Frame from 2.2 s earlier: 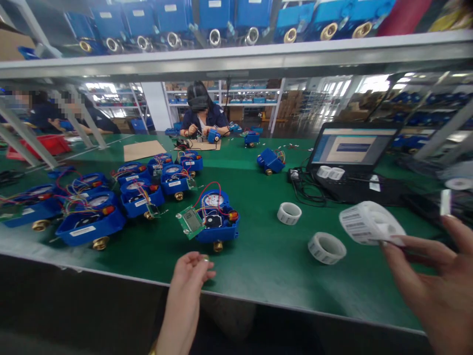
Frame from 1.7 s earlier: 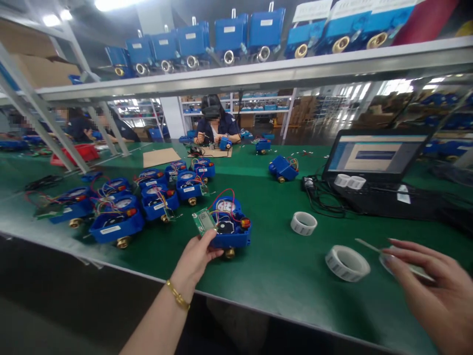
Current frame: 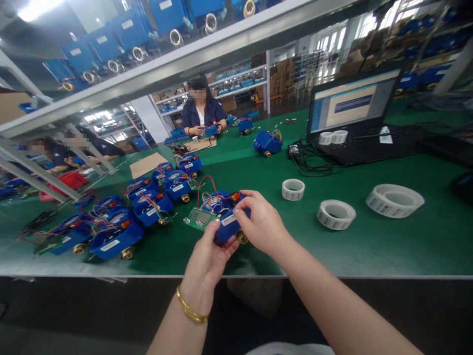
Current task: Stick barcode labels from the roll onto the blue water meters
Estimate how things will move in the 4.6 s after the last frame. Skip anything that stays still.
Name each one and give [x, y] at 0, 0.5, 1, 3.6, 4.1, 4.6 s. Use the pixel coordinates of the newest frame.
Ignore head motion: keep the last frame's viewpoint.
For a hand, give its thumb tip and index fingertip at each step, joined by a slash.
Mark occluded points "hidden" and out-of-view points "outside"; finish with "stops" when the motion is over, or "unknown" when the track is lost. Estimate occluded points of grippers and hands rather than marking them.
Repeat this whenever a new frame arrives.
blue water meter: [226, 216] [227, 216] [227, 218] [212, 156] stops
blue water meter: [268, 142] [268, 142] [268, 142] [246, 152] [226, 209] [213, 242]
white barcode label: [228, 220] [229, 220] hidden [211, 156] stops
right hand: [239, 211]/[237, 215] [240, 210]/[238, 215] [233, 221]/[241, 218] [247, 148]/[254, 142] [234, 221]/[248, 186] [258, 248]/[249, 212]

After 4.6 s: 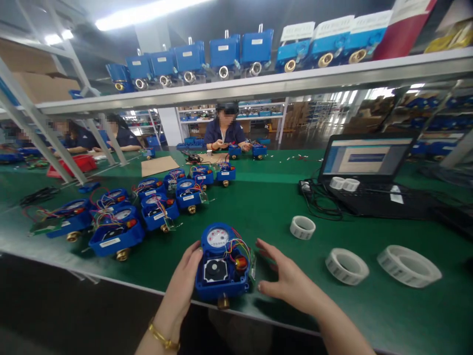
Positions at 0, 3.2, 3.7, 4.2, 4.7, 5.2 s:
medium barcode label roll: [347, 266] [347, 266] [347, 266] [347, 266] [290, 286] [281, 283]
blue water meter: [222, 264] hidden hidden hidden [217, 241] [217, 241]
right hand: [264, 282]/[258, 240] [391, 278]/[389, 292] [392, 278]/[388, 287] [366, 281]/[356, 266] [309, 299]/[307, 302] [311, 299]/[306, 298]

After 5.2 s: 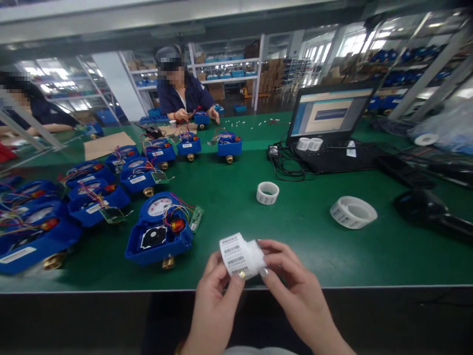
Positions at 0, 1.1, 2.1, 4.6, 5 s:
medium barcode label roll: [242, 256] [241, 258] [242, 264] [227, 266] [218, 260]
left hand: [245, 269]/[249, 255] [239, 270]/[240, 253] [235, 270]/[242, 256] [226, 279]/[226, 258] [219, 271]/[211, 250]
right hand: [264, 272]/[260, 271] [265, 268]/[263, 272] [263, 273]/[257, 277] [244, 274]/[246, 278] [249, 263]/[256, 254]

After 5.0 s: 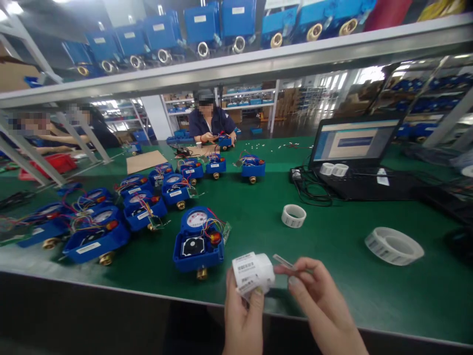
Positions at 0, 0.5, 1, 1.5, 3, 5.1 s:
medium barcode label roll: [253, 273] [304, 257] [345, 245] stops
blue water meter: [199, 244] [199, 244] [211, 248] [229, 257] [214, 269] [154, 249]
blue water meter: [253, 168] [253, 168] [253, 168] [253, 168] [253, 168] [253, 228]
white barcode label: [284, 261] [273, 264] [260, 266] [246, 270] [221, 290] [153, 264]
left hand: [256, 283]/[244, 264] [192, 267]/[184, 266] [194, 251]/[200, 253] [214, 252]/[222, 250] [195, 276]/[204, 277] [220, 293]/[203, 259]

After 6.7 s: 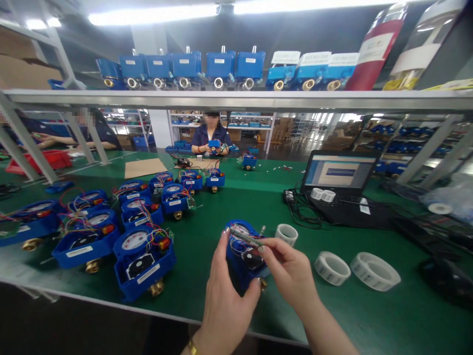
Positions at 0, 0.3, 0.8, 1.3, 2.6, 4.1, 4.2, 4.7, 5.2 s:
medium barcode label roll: [333, 267] [333, 267] [333, 267] [327, 294] [313, 309] [311, 313] [311, 312] [308, 312] [307, 311]
blue water meter: [245, 254] [249, 246] stops
left hand: [247, 276]/[222, 235] [244, 279]/[209, 247] [242, 287]/[220, 267] unknown
right hand: [260, 246]/[255, 246] [274, 278]/[263, 270] [358, 280]/[346, 263] [347, 309]/[335, 304] [344, 328]/[335, 329] [325, 331]/[322, 321] [329, 331]/[323, 318] [328, 335]/[325, 337] [325, 328]/[316, 319]

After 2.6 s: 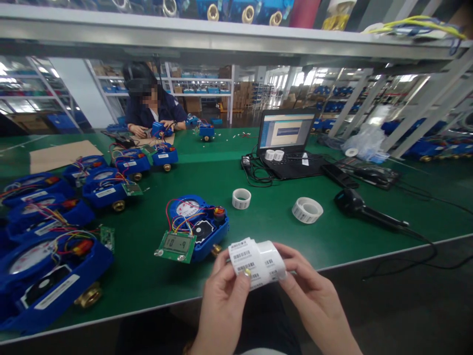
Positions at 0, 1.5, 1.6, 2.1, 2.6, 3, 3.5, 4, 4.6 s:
medium barcode label roll: [256, 263] [256, 267] [256, 266] [253, 268] [252, 267] [250, 265] [246, 269] stops
left hand: [248, 271]/[256, 256] [246, 272]/[253, 261] [243, 270]/[249, 258] [243, 271]/[249, 258] [244, 273]/[251, 262] [241, 269]/[247, 258] [243, 271]/[244, 253] [243, 278]/[247, 262] [241, 281]/[249, 267]
right hand: [277, 273]/[271, 275] [263, 281]/[262, 272] [265, 279]/[263, 269] [264, 284]/[263, 284] [261, 279]/[257, 273] [265, 273]/[262, 281] [264, 279]/[256, 281] [262, 271]/[263, 277] [263, 268]/[257, 263]

